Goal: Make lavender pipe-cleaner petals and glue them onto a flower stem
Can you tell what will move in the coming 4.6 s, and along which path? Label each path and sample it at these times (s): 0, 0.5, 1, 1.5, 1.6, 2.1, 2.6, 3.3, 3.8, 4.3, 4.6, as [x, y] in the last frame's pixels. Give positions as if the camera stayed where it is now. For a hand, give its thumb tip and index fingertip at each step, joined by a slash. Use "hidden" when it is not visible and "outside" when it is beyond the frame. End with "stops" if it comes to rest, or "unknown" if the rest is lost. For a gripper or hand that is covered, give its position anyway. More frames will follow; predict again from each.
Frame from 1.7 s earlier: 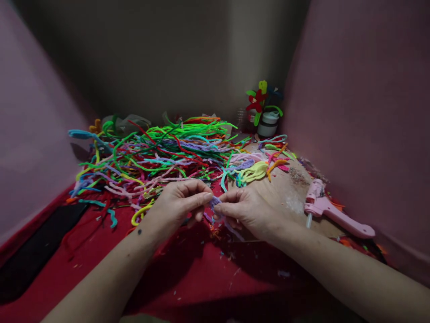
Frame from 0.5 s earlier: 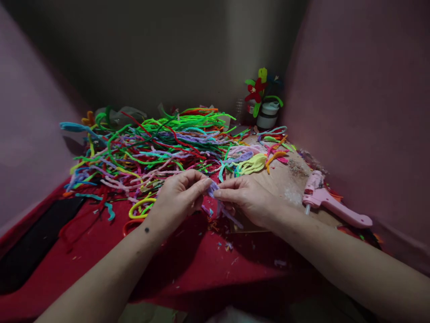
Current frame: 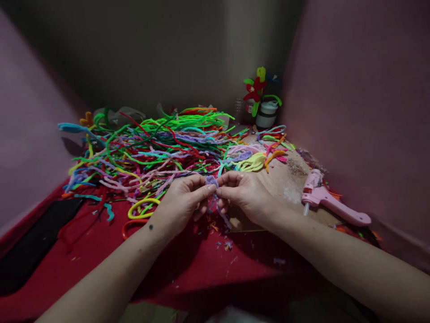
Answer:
folded lavender pipe-cleaner petal: [212, 184] [211, 186] [213, 183] [215, 184] [215, 184] [216, 183] [213, 183] [213, 182] [215, 190] [213, 195] [213, 194]
left hand: [218, 186]/[212, 195] [219, 191]/[214, 194] [217, 187]/[212, 192] [220, 192]/[213, 198] [219, 192]/[212, 198] [217, 192]/[212, 197] [215, 193]/[213, 192] [216, 186]/[217, 182] [218, 184]/[216, 183] [212, 187]/[212, 192] [211, 185]/[211, 191]
right hand: [215, 192]/[218, 188] [214, 194]/[216, 183] [214, 193]/[223, 196] [220, 191]/[217, 193] [220, 192]/[218, 194] [218, 192]/[218, 194] [214, 191]/[221, 192] [212, 190]/[218, 197] [212, 198]/[221, 205] [211, 203]/[218, 210] [211, 201]/[220, 210]

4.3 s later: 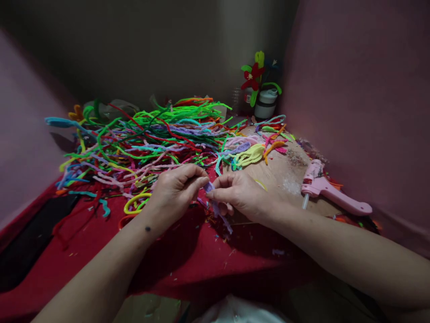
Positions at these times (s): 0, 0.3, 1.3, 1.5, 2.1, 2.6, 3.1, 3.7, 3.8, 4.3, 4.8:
folded lavender pipe-cleaner petal: [210, 188] [209, 188] [215, 172] [217, 173] [220, 168] [218, 168] [216, 166] [218, 168] [218, 169] [217, 172] [218, 174]
left hand: [208, 180]/[208, 185] [207, 177]/[207, 184] [217, 193]/[213, 193] [213, 188]/[209, 197] [201, 178]/[200, 182] [228, 189]/[225, 195] [213, 179]/[207, 185] [216, 180]/[214, 180] [216, 180]/[214, 182] [216, 182]/[212, 186] [215, 184]/[214, 187]
right hand: [208, 196]/[215, 203] [207, 194]/[216, 203] [211, 178]/[219, 185] [212, 178]/[226, 188] [216, 173]/[229, 183] [215, 175]/[223, 181] [211, 175]/[222, 184] [215, 176]/[221, 177] [215, 178]/[220, 179] [214, 186]/[216, 183] [214, 184]/[215, 184]

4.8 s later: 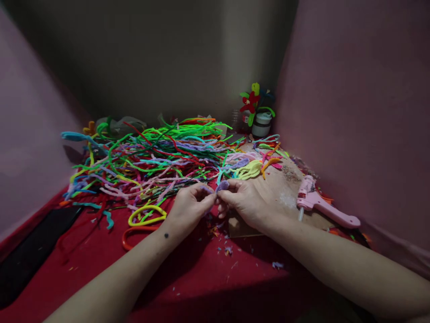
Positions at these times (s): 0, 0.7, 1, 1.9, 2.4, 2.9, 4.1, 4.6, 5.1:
right hand: [218, 197]/[219, 197] [216, 192]/[219, 195] [221, 181]/[222, 193] [220, 188]/[218, 182] [225, 177]/[221, 179] [225, 178]/[225, 186] [217, 194]/[221, 198] [220, 193]/[221, 198] [220, 193]/[227, 197]

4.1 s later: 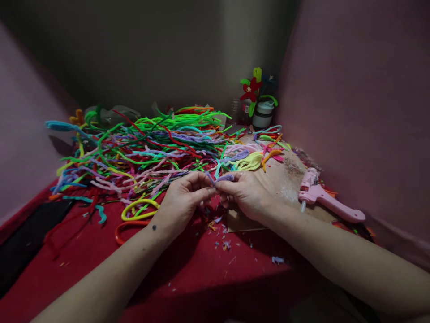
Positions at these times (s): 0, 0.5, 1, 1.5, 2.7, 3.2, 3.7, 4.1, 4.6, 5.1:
folded lavender pipe-cleaner petal: [225, 179] [223, 178] [225, 178] [229, 175] [262, 147] [262, 147] [262, 147] [262, 147] [262, 147] hidden
left hand: [219, 190]/[215, 187] [214, 186]/[214, 196] [213, 191]/[214, 188] [208, 192]/[210, 198] [232, 153]/[227, 161] [223, 152]/[223, 155] [180, 136]/[183, 139] [180, 141]/[182, 141] [174, 134]/[172, 130] [171, 145]/[174, 148]
right hand: [214, 187]/[218, 192] [217, 186]/[218, 191] [217, 186]/[225, 191] [222, 183]/[222, 187] [206, 206]/[222, 216] [207, 204]/[222, 214] [209, 202]/[225, 215] [209, 202]/[224, 214] [212, 211]/[227, 223] [246, 133]/[240, 143]

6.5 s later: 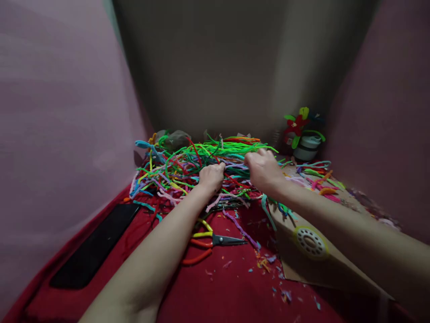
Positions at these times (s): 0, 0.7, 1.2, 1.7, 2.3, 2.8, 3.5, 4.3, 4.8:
long lavender pipe cleaner: [235, 161] [253, 166] [248, 179] [243, 187] [244, 181] [272, 193] [283, 212] [294, 219] [281, 209]
left hand: [226, 176]/[223, 170] [252, 163]/[250, 162] [215, 158]/[219, 165] [194, 163]/[198, 161] [229, 173]/[232, 166] [267, 193]/[259, 191] [291, 218]/[283, 217] [293, 226]/[296, 217] [285, 213]/[280, 208]
right hand: [253, 166]/[248, 165] [290, 174]/[286, 178] [286, 198]/[297, 206] [283, 205]/[287, 211] [288, 202]/[290, 207] [289, 201]/[278, 196] [278, 216]/[290, 230] [293, 235]/[304, 244] [278, 222]/[279, 224]

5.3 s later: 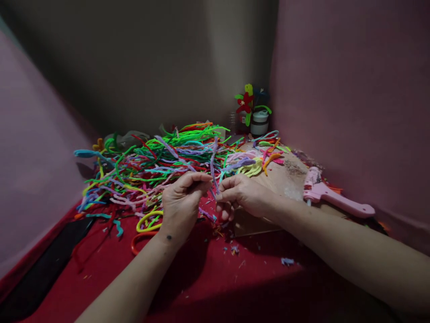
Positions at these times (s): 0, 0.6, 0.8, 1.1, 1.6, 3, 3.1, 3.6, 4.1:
long lavender pipe cleaner: [216, 192] [219, 186] [219, 187] [215, 184] [212, 183] [213, 187] [213, 185] [212, 190] [198, 193]
left hand: [211, 184]/[210, 179] [221, 187]/[219, 189] [221, 187]/[220, 190] [222, 187]/[220, 188] [218, 182]/[216, 189] [216, 183]/[211, 191] [216, 183]/[212, 191] [212, 192]/[221, 191] [203, 191]/[196, 201]
right hand: [217, 201]/[221, 201] [221, 198]/[224, 200] [223, 201]/[224, 203] [223, 198]/[223, 200] [219, 189]/[222, 187] [217, 191]/[219, 197] [218, 190]/[220, 195] [221, 194]/[222, 198] [209, 193]/[213, 203]

